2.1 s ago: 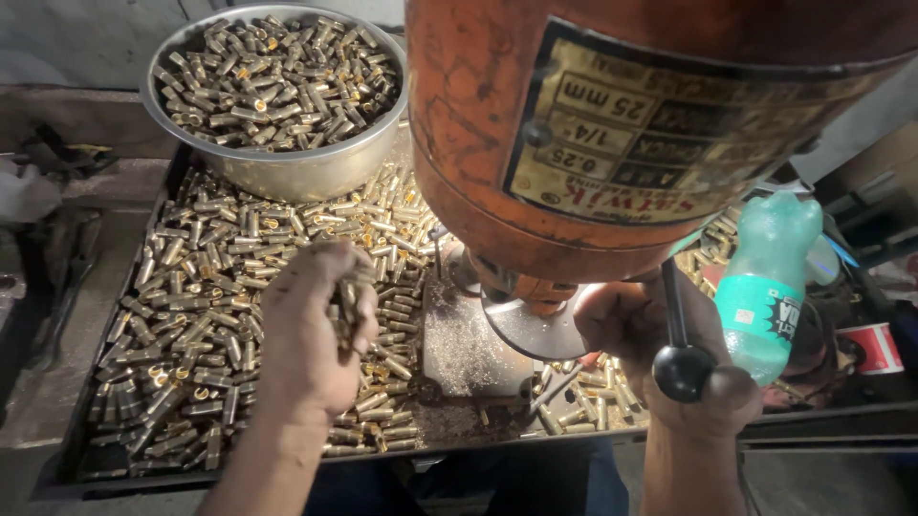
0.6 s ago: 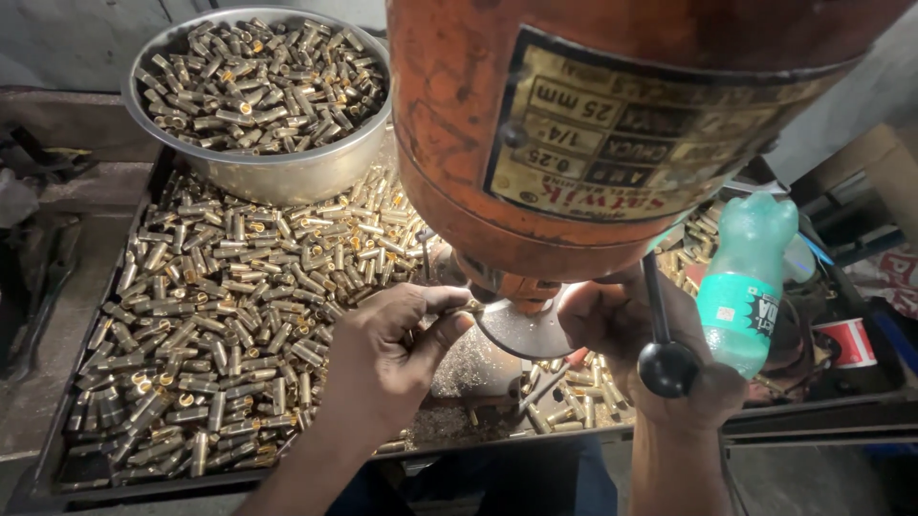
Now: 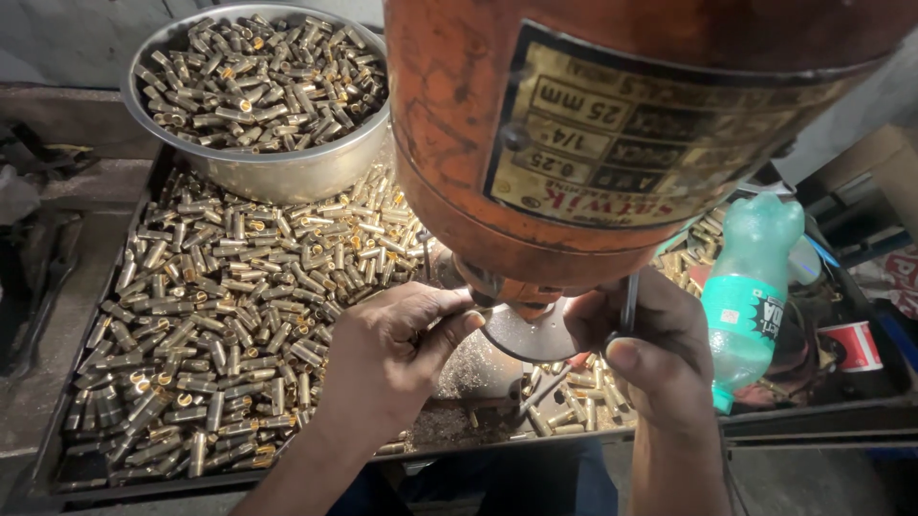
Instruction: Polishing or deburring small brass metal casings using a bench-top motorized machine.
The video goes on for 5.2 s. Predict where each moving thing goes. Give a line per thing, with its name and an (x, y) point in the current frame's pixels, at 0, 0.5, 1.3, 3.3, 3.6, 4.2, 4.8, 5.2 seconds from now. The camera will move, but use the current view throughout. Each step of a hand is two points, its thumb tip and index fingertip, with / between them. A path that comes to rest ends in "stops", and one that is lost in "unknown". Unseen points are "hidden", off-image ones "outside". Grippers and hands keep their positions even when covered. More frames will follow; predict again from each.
machine feed lever with black ball knob: (628, 318) (634, 318) (668, 349) hidden (582, 319) (644, 347) (653, 364) (656, 364)
small brass casing: (482, 311) (483, 311) (469, 298) hidden hidden hidden hidden hidden
left hand: (475, 321)/(467, 300) (477, 322)/(469, 301) (463, 316)/(465, 296) (345, 50)/outside (322, 61)/(314, 30) (296, 242)/(275, 203) (368, 369)/(368, 336) (376, 371)/(381, 354)
right hand: (629, 349)/(588, 294) (623, 343)/(587, 286) (742, 384)/(603, 273) unknown

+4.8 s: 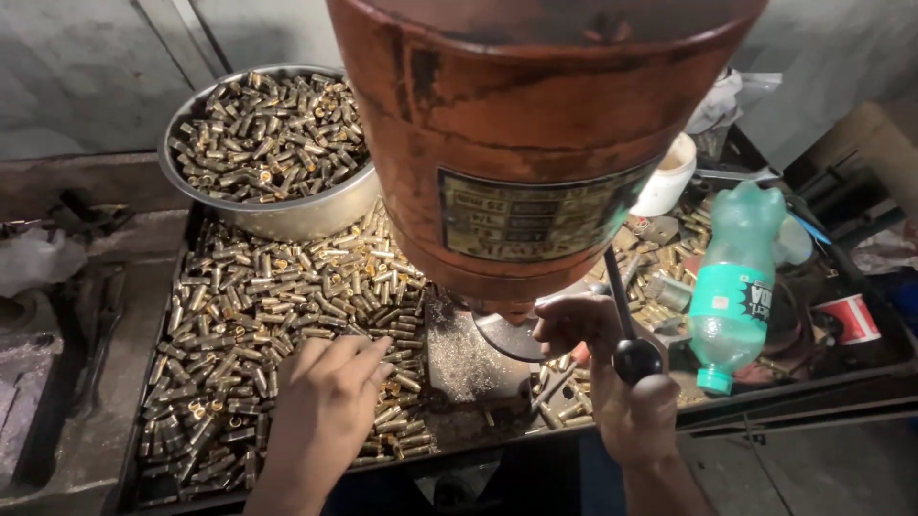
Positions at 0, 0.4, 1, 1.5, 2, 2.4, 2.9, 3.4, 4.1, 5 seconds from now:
machine feed lever with black ball knob: (630, 338) (633, 338) (634, 324) (633, 322) (629, 322) (629, 326) (608, 313) (599, 298) (631, 331) (630, 330)
small brass casing: hidden hidden hidden (421, 351) (445, 325) (477, 310) (487, 311) (488, 312) hidden hidden
left hand: (385, 369)/(383, 340) (393, 371)/(397, 355) (380, 369)/(410, 332) (416, 361)/(408, 337) (435, 340)/(431, 316) (471, 322)/(463, 300) (483, 317)/(470, 302) (483, 319)/(473, 306) (366, 325)/(375, 323) (428, 341)/(427, 339)
right hand: (677, 375)/(550, 307) (668, 376)/(554, 317) (684, 367)/(560, 306) (709, 381)/(555, 304) (710, 372)/(560, 297) (701, 373)/(559, 300) (622, 335)/(598, 261) (604, 318)/(598, 259) (647, 342)/(580, 278) (676, 369)/(578, 279)

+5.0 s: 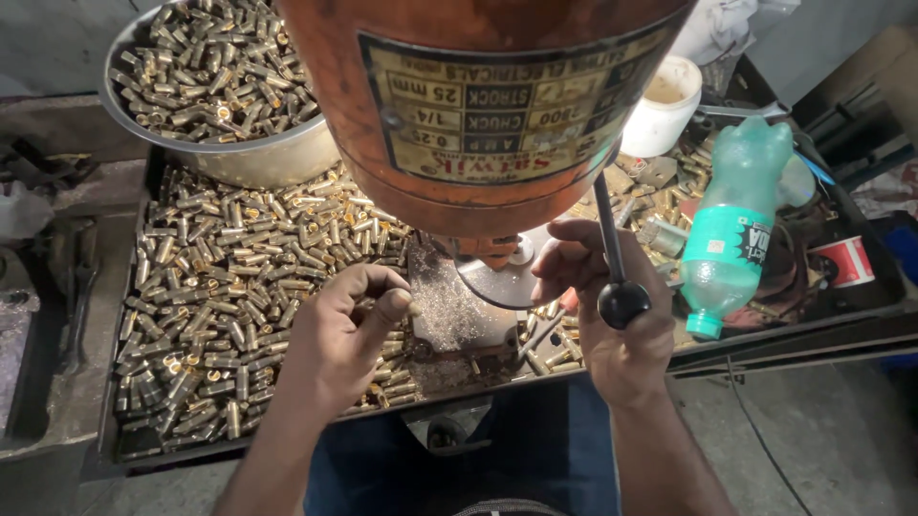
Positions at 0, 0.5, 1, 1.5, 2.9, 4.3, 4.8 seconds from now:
machine feed lever with black ball knob: (618, 281) (614, 282) (587, 264) (598, 269) (618, 265) (620, 273) (622, 274)
small brass casing: (410, 305) (454, 266) (462, 269) (463, 266) hidden hidden hidden
small brass casing: hidden hidden hidden hidden hidden (421, 270) (466, 260)
left hand: (403, 297)/(402, 295) (448, 276)/(443, 255) (456, 278)/(445, 259) (455, 279)/(445, 258) (363, 362)/(361, 343) (408, 279)/(417, 261) (459, 269)/(448, 252)
right hand: (668, 322)/(563, 227) (672, 328)/(564, 226) (594, 284)/(574, 222) (599, 283)/(569, 221) (670, 309)/(565, 219) (682, 333)/(575, 207) (700, 338)/(590, 203)

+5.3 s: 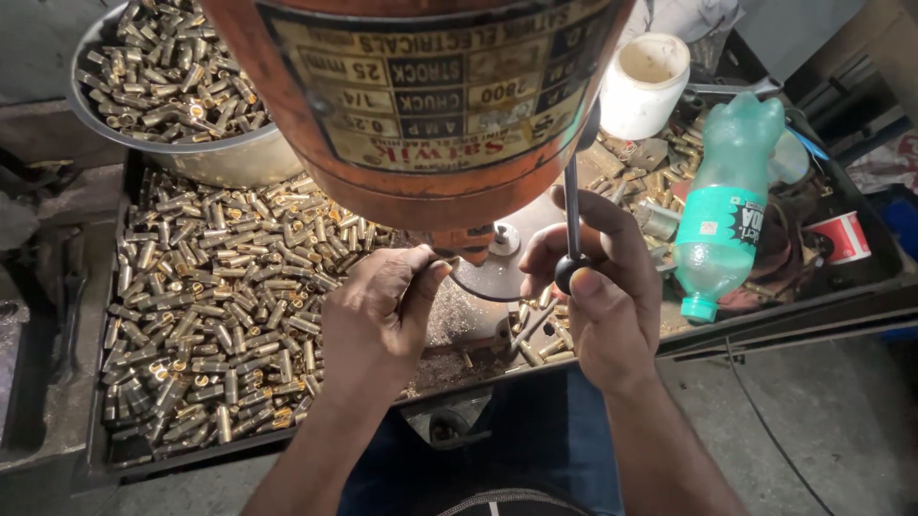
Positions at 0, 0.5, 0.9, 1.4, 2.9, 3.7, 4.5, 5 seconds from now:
machine feed lever with black ball knob: (574, 252) (570, 247) (610, 268) (601, 270) (569, 250) (601, 267) stops
small brass casing: hidden hidden hidden hidden hidden hidden (402, 305) (441, 263)
left hand: (442, 268)/(428, 255) (442, 269)/(428, 256) (369, 270)/(367, 261) (369, 348)/(372, 322) (439, 265)/(426, 251) (367, 268)/(370, 259) (406, 315)/(396, 297) (436, 268)/(427, 260)
right hand: (590, 276)/(568, 195) (574, 269)/(566, 194) (666, 314)/(561, 204) (663, 321)/(552, 210) (582, 276)/(553, 210) (656, 313)/(552, 208) (652, 298)/(555, 212) (650, 307)/(551, 214)

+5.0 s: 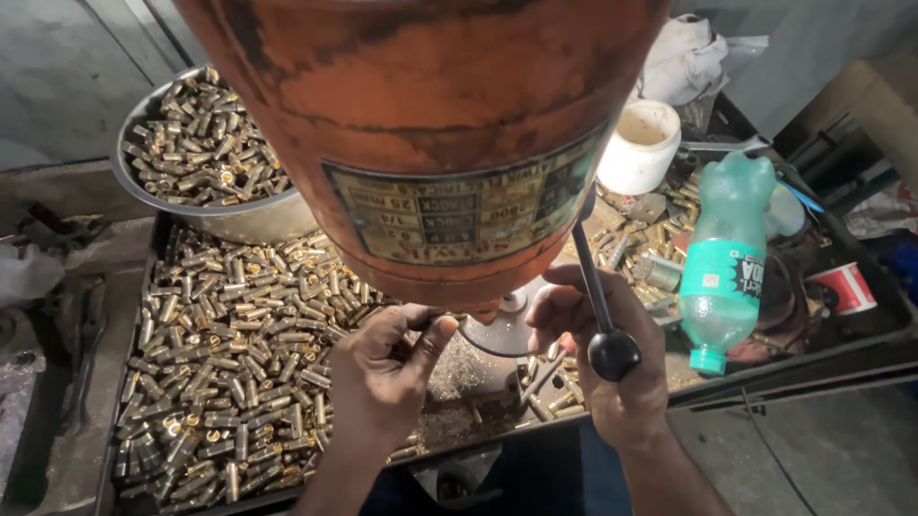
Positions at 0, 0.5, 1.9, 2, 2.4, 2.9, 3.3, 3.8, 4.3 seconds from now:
machine feed lever with black ball knob: (605, 330) (580, 310) (613, 332) (614, 326) (612, 321) (610, 325) (605, 328) (610, 326) (623, 326)
handful of brass casings: hidden hidden (322, 321) (243, 257) hidden hidden hidden hidden hidden
left hand: (451, 323)/(442, 314) (452, 323)/(443, 322) (305, 271)/(329, 298) (272, 214)/(296, 238) (296, 148)/(276, 160) (316, 231)/(290, 190) (362, 267)/(360, 247) (367, 281)/(383, 269) (367, 270)/(365, 254)
right hand: (651, 367)/(558, 272) (594, 338)/(560, 277) (669, 373)/(564, 285) (663, 361)/(567, 278) (650, 351)/(566, 276) (626, 343)/(558, 289) (651, 356)/(561, 284) (620, 335)/(613, 270) (482, 386)/(602, 300)

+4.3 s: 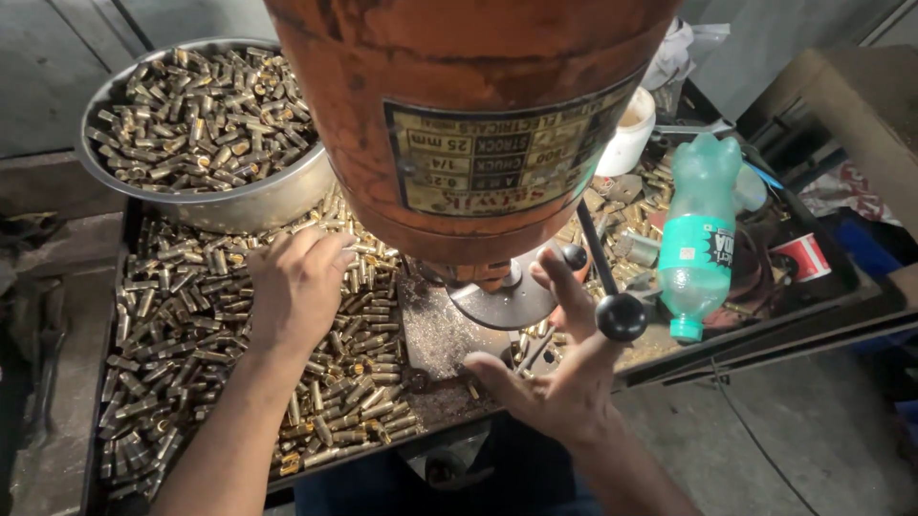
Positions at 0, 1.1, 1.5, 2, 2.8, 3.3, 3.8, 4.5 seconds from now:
machine feed lever with black ball knob: (611, 292) (597, 297) (572, 285) (566, 282) (602, 292) (595, 294) (597, 295) (570, 283)
left hand: (352, 257)/(348, 240) (444, 307)/(433, 293) (445, 310)/(434, 297) (445, 311)/(433, 298) (336, 307)/(341, 304) (392, 329)/(374, 320) (439, 309)/(434, 291) (444, 308)/(434, 292)
right hand: (476, 361)/(591, 268) (490, 366)/(634, 306) (551, 346)/(607, 303) (559, 330)/(589, 286) (531, 342)/(653, 310) (527, 352)/(647, 309) (525, 353)/(648, 308) (565, 335)/(600, 296)

